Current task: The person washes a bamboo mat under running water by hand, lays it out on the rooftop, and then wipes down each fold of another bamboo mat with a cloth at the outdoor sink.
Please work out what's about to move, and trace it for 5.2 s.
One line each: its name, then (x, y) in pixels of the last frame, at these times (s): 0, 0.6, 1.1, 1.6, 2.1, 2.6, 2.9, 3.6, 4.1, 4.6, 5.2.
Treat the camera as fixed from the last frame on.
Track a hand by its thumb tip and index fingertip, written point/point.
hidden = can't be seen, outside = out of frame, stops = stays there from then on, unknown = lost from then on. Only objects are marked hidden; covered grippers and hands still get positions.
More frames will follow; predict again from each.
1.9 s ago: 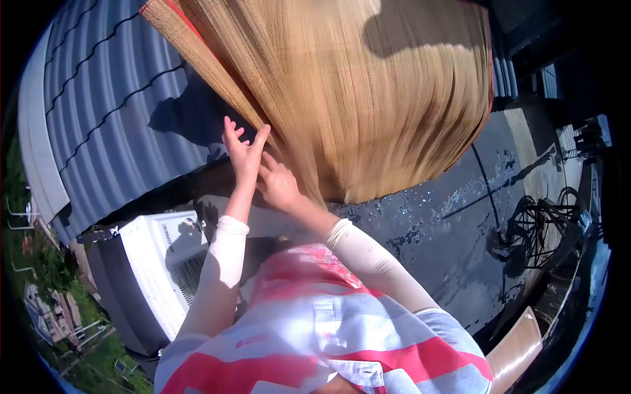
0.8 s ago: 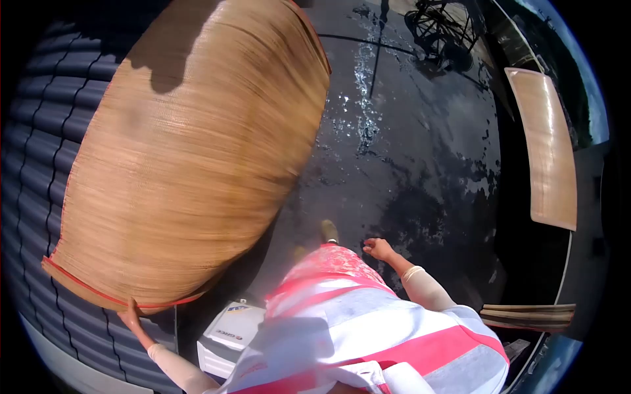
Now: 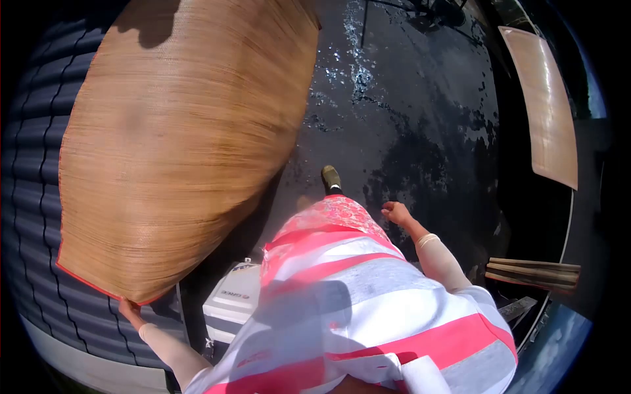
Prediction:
red-edged bamboo mat: (187, 133) (215, 95) stops
folded red-edged bamboo mat: (532, 274) (532, 274) (532, 274) (532, 274) (532, 274) (532, 274) (532, 274) (552, 275) (555, 272) (561, 267) (561, 285)
left hand: (121, 292)/(125, 290) (184, 220)/(187, 225) (362, 112)/(360, 116) (451, 145)/(450, 148) (557, 241)/(556, 240) (579, 271)/(579, 270) (589, 263)/(589, 263) (588, 277)/(588, 276) (553, 265)/(551, 263) (558, 264)/(555, 267) (560, 283)/(556, 286)
right hand: (382, 211)/(384, 207) (393, 237)/(396, 234) (434, 251)/(429, 253) (476, 239)/(474, 240) (506, 263)/(504, 263) (540, 279)/(538, 279) (542, 271)/(540, 273) (547, 284)/(544, 288) (548, 275)/(546, 276) (557, 273)/(555, 276) (569, 279)/(565, 289)

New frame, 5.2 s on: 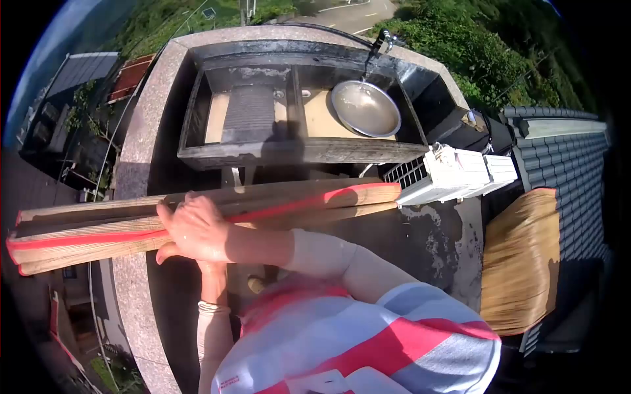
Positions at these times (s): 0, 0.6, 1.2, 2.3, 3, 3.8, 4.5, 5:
folded red-edged bamboo mat: (197, 225) (296, 106) (309, 116) (303, 141) (306, 134) (288, 135) (280, 127) (280, 135)
white cloth: (441, 158) (441, 158) (441, 158) (441, 158) (438, 153) (360, 121) (324, 116) (352, 112)
left hand: (197, 233)/(202, 217) (250, 103)/(251, 103) (366, 96)/(363, 88) (360, 110)/(359, 103) (357, 114)/(357, 104) (342, 122)/(334, 105) (325, 112)/(311, 88) (288, 115)/(295, 105)
right hand: (169, 263)/(169, 207) (370, 135)/(373, 123) (386, 95)/(388, 86) (356, 117)/(355, 113) (431, 131)/(434, 128) (371, 115)/(371, 104) (330, 107)/(331, 96) (360, 109)/(359, 98)

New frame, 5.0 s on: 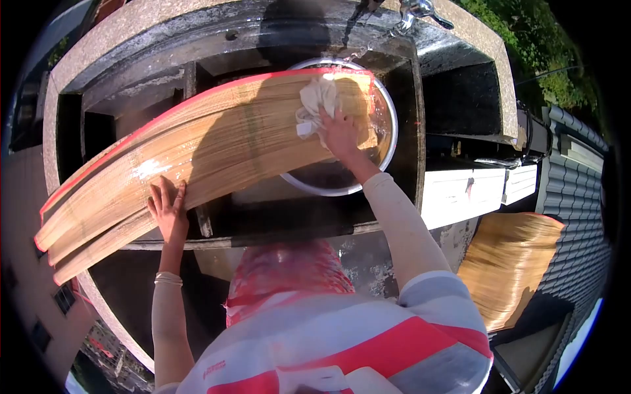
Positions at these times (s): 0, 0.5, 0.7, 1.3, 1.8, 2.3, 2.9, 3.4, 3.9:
folded red-edged bamboo mat: (207, 153) (199, 193) (182, 195) (211, 184) (182, 162) (192, 158) (146, 199) (170, 182) (195, 169)
white cloth: (318, 105) (338, 116) (234, 144) (353, 160) (349, 154) (346, 126) (276, 150) (173, 147) (372, 116)
left hand: (175, 207)/(183, 182) (199, 242)/(205, 230) (201, 238)/(198, 223) (155, 182)/(150, 170) (124, 91)/(120, 72) (187, 123)/(186, 120) (183, 201)/(175, 189) (177, 215)/(154, 190) (144, 148)/(135, 146)
right hand: (320, 131)/(321, 109) (320, 133)/(324, 113) (218, 180)/(207, 157) (336, 158)/(347, 151) (344, 153)/(358, 144) (330, 142)/(335, 128) (249, 171)/(236, 143) (178, 162)/(167, 150) (367, 126)/(368, 114)

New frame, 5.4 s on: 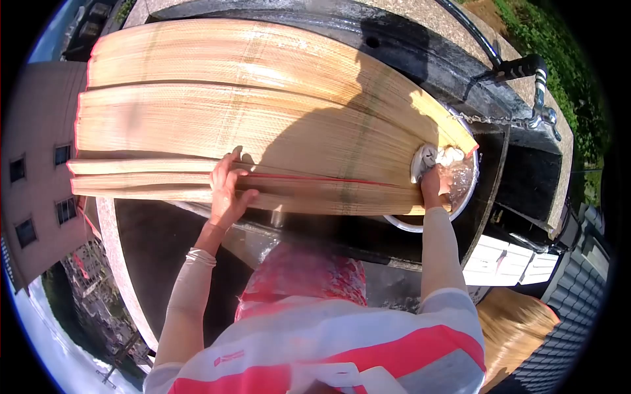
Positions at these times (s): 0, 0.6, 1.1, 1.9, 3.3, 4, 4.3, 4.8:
folded red-edged bamboo mat: (261, 128) (289, 126) (294, 146) (275, 133) (280, 114) (287, 118) (292, 106) (278, 86)
white cloth: (434, 161) (237, 131) (433, 173) (251, 99) (247, 150) (431, 164) (447, 169) (328, 56)
left hand: (256, 192)/(248, 173) (224, 174)/(226, 168) (228, 214)/(232, 209) (235, 174)/(247, 140) (231, 166)/(224, 143) (213, 146)/(231, 129) (236, 64)/(224, 61) (269, 105)/(272, 86)
right hand: (430, 173)/(435, 168) (257, 141)/(247, 129) (440, 181)/(441, 174) (263, 109)/(250, 95) (252, 170)/(248, 162) (439, 181)/(446, 163) (466, 183)/(462, 168) (352, 75)/(340, 43)

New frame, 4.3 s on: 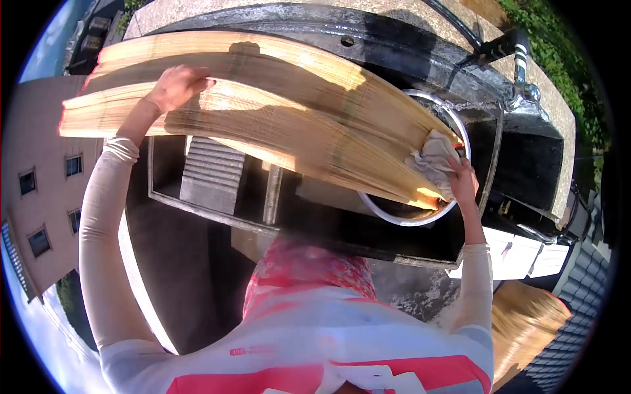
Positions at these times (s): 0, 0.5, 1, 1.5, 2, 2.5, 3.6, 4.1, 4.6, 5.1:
folded red-edged bamboo mat: (266, 113) (259, 95) (259, 112) (275, 110) (286, 98) (303, 119) (297, 137) (354, 132) (312, 86) (297, 82)
white cloth: (434, 161) (274, 69) (362, 119) (437, 173) (255, 54) (388, 127) (374, 135) (472, 185) (323, 68) (424, 162)
left hand: (212, 82)/(203, 80) (252, 113)/(254, 95) (245, 134)/(244, 123) (267, 37)/(260, 37) (232, 99)/(230, 73) (237, 141)/(233, 123) (224, 183)/(224, 181) (214, 43)/(204, 45) (288, 122)/(294, 79) (289, 115)/(285, 79)
right hand: (455, 173)/(450, 158) (299, 82)/(282, 56) (384, 137)/(385, 121) (457, 192)/(460, 175) (243, 90)/(235, 71) (392, 156)/(395, 145) (394, 147)/(395, 136) (487, 198)/(488, 174) (303, 106)/(302, 79) (427, 183)/(433, 166)

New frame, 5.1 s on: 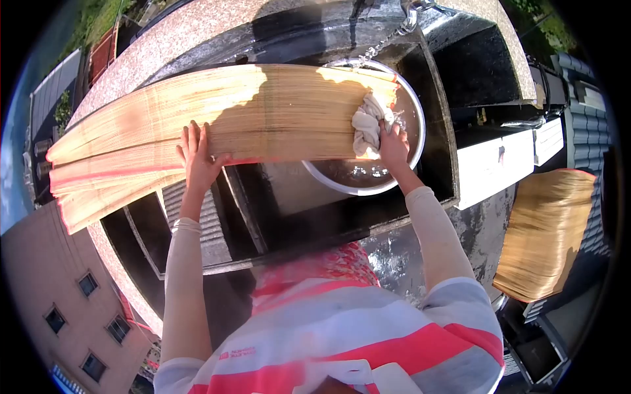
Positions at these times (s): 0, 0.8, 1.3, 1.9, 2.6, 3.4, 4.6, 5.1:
folded red-edged bamboo mat: (217, 123) (189, 125) (203, 131) (223, 87) (218, 94) (233, 132) (202, 156) (237, 148)
white cloth: (372, 123) (156, 125) (382, 150) (420, 165) (344, 156) (350, 112) (243, 110) (372, 110)
left hand: (227, 155)/(205, 127) (159, 160)/(171, 148) (199, 177)/(190, 169) (186, 17)/(178, 23) (163, 148)/(172, 142) (177, 233)/(175, 224) (179, 208)/(179, 197) (236, 140)/(240, 131)
right hand: (385, 141)/(382, 122) (165, 155)/(160, 141) (388, 163)/(389, 146) (429, 185)/(433, 160) (344, 152)/(341, 139) (365, 133)/(362, 118) (275, 113)/(270, 98) (380, 125)/(385, 121)

